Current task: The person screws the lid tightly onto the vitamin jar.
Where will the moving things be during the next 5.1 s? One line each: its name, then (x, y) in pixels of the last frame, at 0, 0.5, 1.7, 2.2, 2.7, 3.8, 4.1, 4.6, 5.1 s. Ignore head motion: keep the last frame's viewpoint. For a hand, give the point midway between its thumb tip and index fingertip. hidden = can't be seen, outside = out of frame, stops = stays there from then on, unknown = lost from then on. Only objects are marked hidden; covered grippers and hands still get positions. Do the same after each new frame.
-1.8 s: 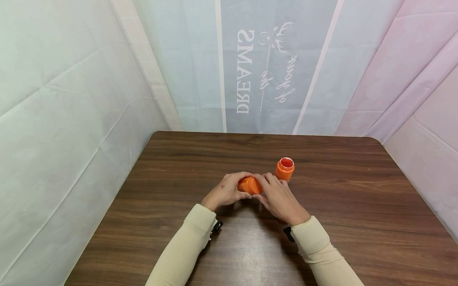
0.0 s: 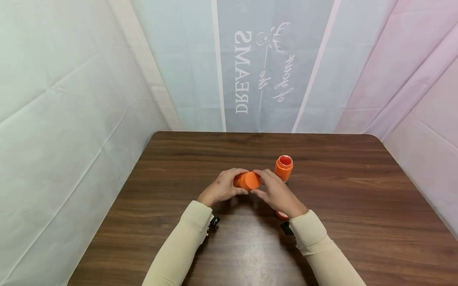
orange vitamin jar: (243, 181) (237, 181) (229, 177) (225, 171) stops
orange screw lid: (251, 180) (240, 176) (228, 166) (224, 162) (223, 157) stops
left hand: (253, 184) (244, 181) (230, 174) (226, 169) (223, 164) (223, 160) (236, 162) (253, 168) (266, 171)
right hand: (256, 183) (245, 179) (236, 169) (235, 170) (232, 169) (239, 181) (246, 185) (260, 193) (275, 204)

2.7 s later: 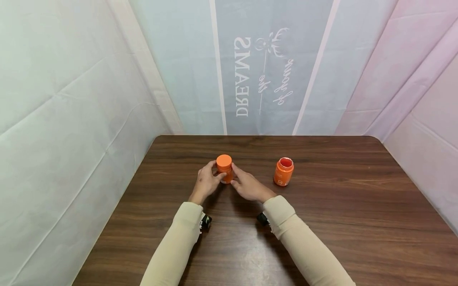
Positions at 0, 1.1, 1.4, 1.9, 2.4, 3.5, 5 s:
orange vitamin jar: (283, 172) (283, 172) (283, 172) (283, 172) (283, 172) (284, 172) (277, 180)
left hand: (225, 168) (224, 164) (237, 166) (254, 172) (267, 174) (289, 170) (283, 179)
right hand: (234, 172) (240, 184) (247, 189) (262, 196) (277, 207) (290, 219) (289, 216)

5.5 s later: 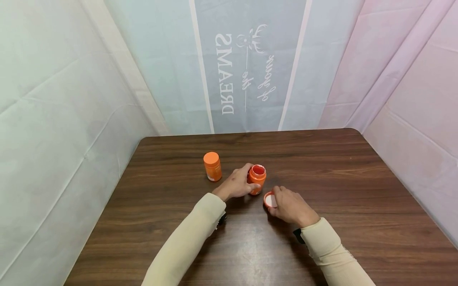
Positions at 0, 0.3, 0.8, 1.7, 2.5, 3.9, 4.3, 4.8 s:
orange vitamin jar: (256, 180) (252, 182) (248, 181) (247, 185) stops
orange screw lid: (271, 200) (271, 198) (270, 189) (269, 186) (273, 182) (270, 180) (268, 179) (265, 179)
left hand: (263, 178) (259, 180) (254, 181) (253, 186) (257, 185) stops
right hand: (276, 205) (277, 202) (273, 192) (272, 190) (274, 182) (270, 183) (267, 180) (264, 178)

